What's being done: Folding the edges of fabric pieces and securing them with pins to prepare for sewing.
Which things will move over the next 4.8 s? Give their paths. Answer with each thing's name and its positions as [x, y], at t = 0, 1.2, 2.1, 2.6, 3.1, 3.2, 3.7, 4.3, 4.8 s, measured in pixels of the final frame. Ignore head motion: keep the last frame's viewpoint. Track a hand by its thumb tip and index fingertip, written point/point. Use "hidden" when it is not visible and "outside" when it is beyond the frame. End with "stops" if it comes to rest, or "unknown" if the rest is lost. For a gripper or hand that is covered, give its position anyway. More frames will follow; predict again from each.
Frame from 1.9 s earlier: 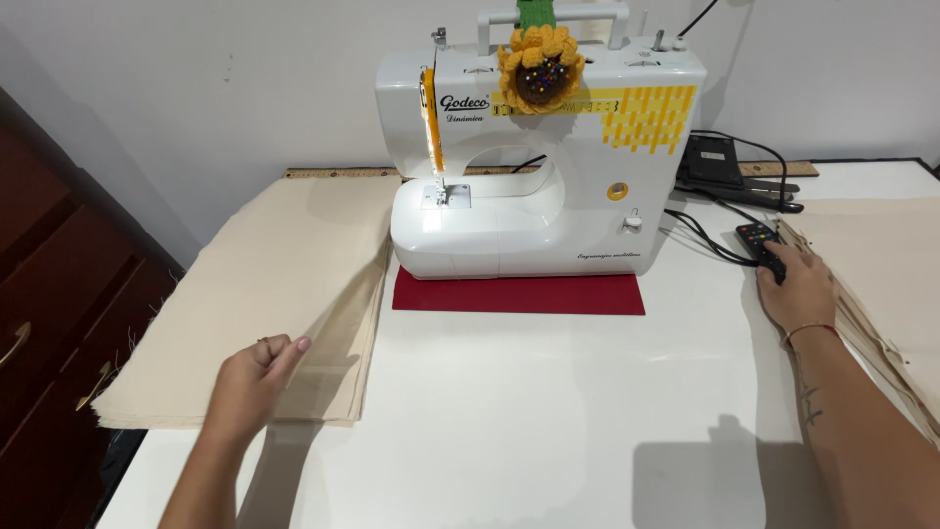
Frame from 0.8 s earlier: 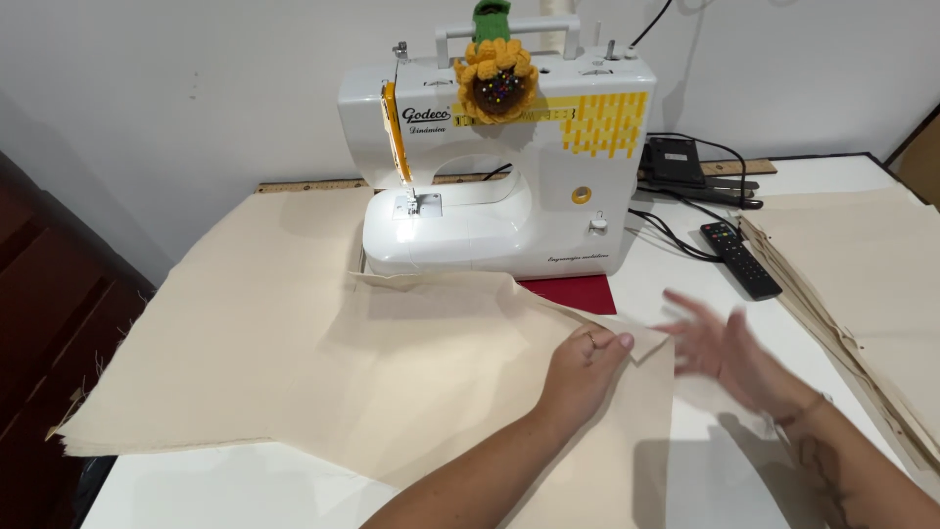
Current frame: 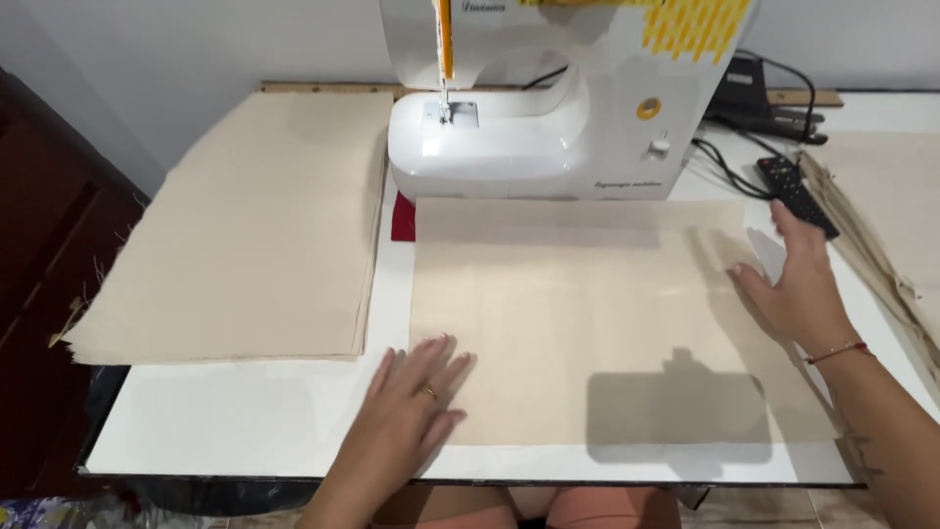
beige rectangular fabric piece: [605, 316] [573, 319] [568, 316] [565, 316] [561, 316] [558, 316] [553, 317] [558, 317] [561, 319]
left hand: [457, 418]/[465, 360] [399, 446]/[411, 442] [413, 435]/[400, 443] [415, 437]/[405, 442] [402, 441]/[402, 411] [391, 445]/[399, 408] [424, 480]/[412, 442] [450, 504]/[427, 439] outside/[431, 445]
right hand: [738, 272]/[773, 210] [461, 443]/[461, 437] [448, 435]/[457, 434] [447, 432]/[457, 436] [445, 434]/[455, 437] [437, 435]/[455, 438] [433, 434]/[453, 438] [455, 442]/[464, 438] [474, 444]/[479, 442]

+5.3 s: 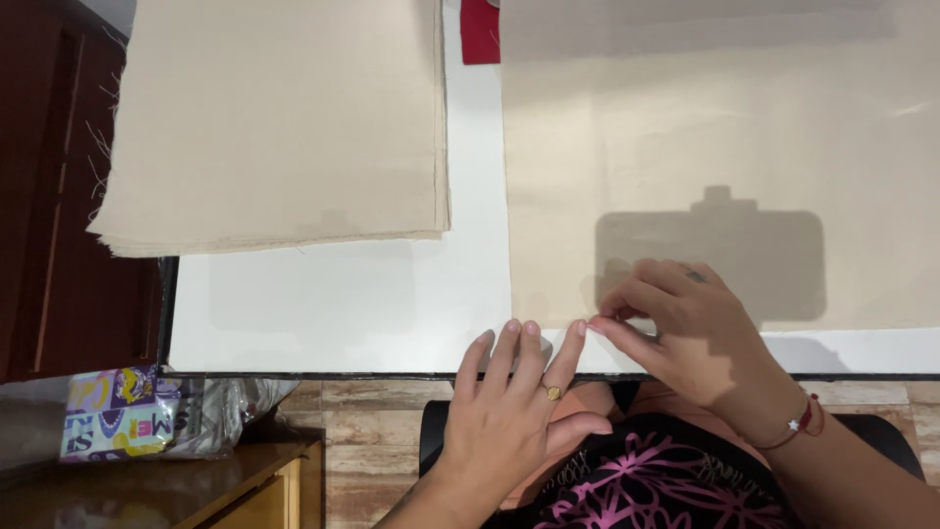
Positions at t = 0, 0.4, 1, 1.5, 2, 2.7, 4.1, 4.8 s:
beige rectangular fabric piece: [752, 153] [756, 154] [765, 159] [770, 160] [771, 159] [758, 159] [769, 164] [771, 167]
left hand: [618, 429]/[579, 326] [631, 423]/[585, 326] [655, 427]/[619, 329] [678, 423]/[639, 327] [680, 426]/[659, 328] [676, 437]/[640, 323] [713, 442]/[687, 322] [754, 428]/[723, 323]
right hand: [597, 324]/[617, 317] [628, 321]/[642, 318] [647, 323]/[662, 328] [676, 328]/[686, 330] [695, 337]/[709, 330] [680, 324]/[695, 330] [719, 333]/[737, 330] [752, 335]/[770, 332]

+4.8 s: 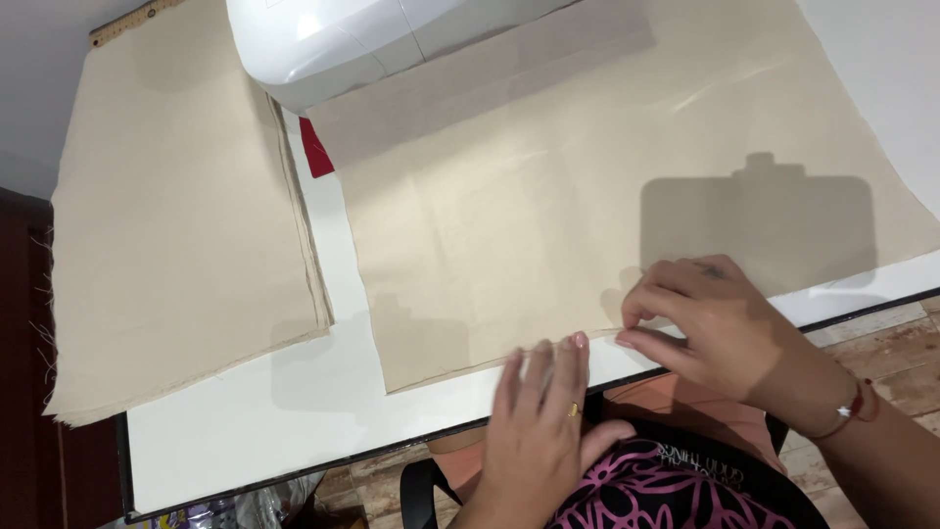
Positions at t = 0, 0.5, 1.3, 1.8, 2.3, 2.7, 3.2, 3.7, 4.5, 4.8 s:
left hand: [641, 425]/[580, 337] [653, 409]/[611, 329] [681, 418]/[624, 329] [708, 400]/[644, 324] [732, 406]/[681, 314] [753, 393]/[710, 305] [763, 383]/[720, 302] [796, 382]/[743, 299] [836, 377]/[800, 282] [870, 375]/[810, 279]
right hand: [622, 336]/[637, 329] [632, 321]/[652, 323] [660, 321]/[674, 316] [703, 307]/[711, 304] [723, 311]/[738, 306] [729, 298]/[754, 297] [765, 292]/[775, 288] [791, 288]/[796, 288] [831, 284]/[835, 273] [853, 282]/[861, 277]

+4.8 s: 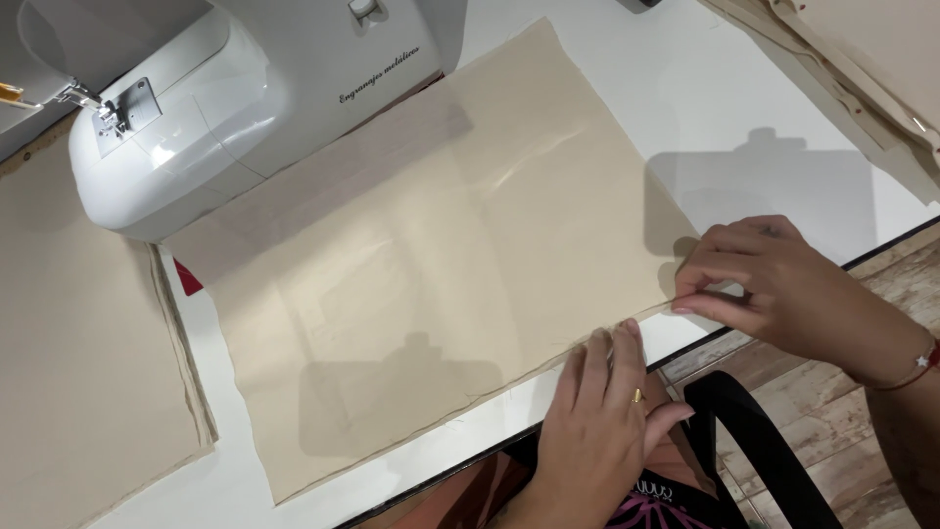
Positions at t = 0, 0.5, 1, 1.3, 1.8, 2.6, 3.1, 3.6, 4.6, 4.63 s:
beige rectangular fabric piece: [433, 272] [436, 270] [438, 273] [437, 269] [436, 271] [433, 270] [430, 274] [368, 300] [332, 321] [333, 320]
left hand: [696, 406]/[628, 324] [714, 389]/[663, 305] [737, 394]/[670, 304] [764, 405]/[688, 292] [761, 395]/[694, 286] [752, 384]/[704, 278] [677, 483]/[656, 385] outside/[339, 514] [293, 498]/[293, 515] [294, 494]/[291, 517]
right hand: [682, 312]/[691, 306] [685, 299]/[709, 290] [714, 288]/[724, 283] [710, 280]/[727, 281] [720, 284]/[727, 281] [749, 278]/[733, 252] [713, 285]/[695, 277] [456, 472]/[403, 474] [344, 482]/[350, 475] [344, 479]/[351, 474]

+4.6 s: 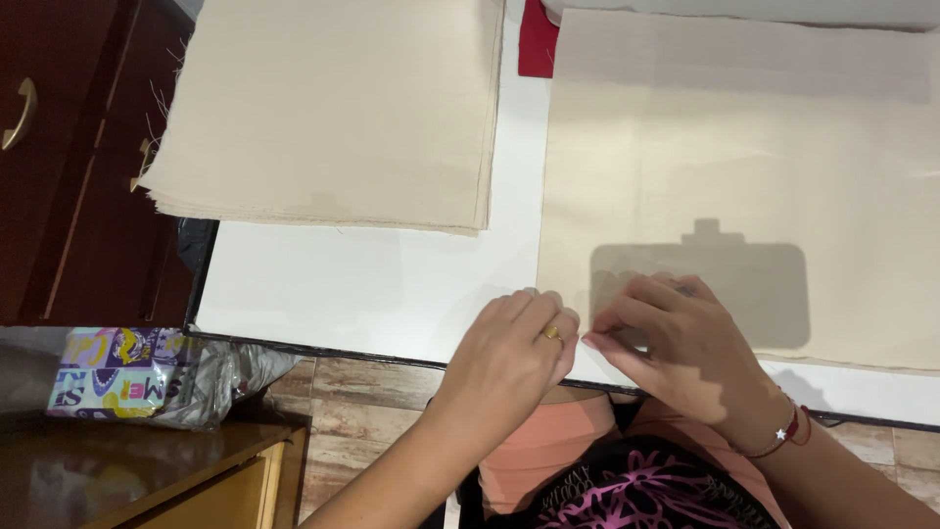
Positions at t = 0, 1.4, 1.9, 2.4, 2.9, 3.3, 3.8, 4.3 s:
beige rectangular fabric piece: [781, 184] [792, 182] [792, 189] [804, 206] [799, 197] stops
left hand: [564, 319]/[560, 338] [585, 374]/[571, 314] [621, 430]/[614, 324] [620, 421]/[624, 326] [564, 346]/[606, 311] stops
right hand: [593, 336]/[605, 336] [615, 329]/[631, 328] [640, 338]/[657, 335] [837, 118]/[851, 81] outside outside outside outside

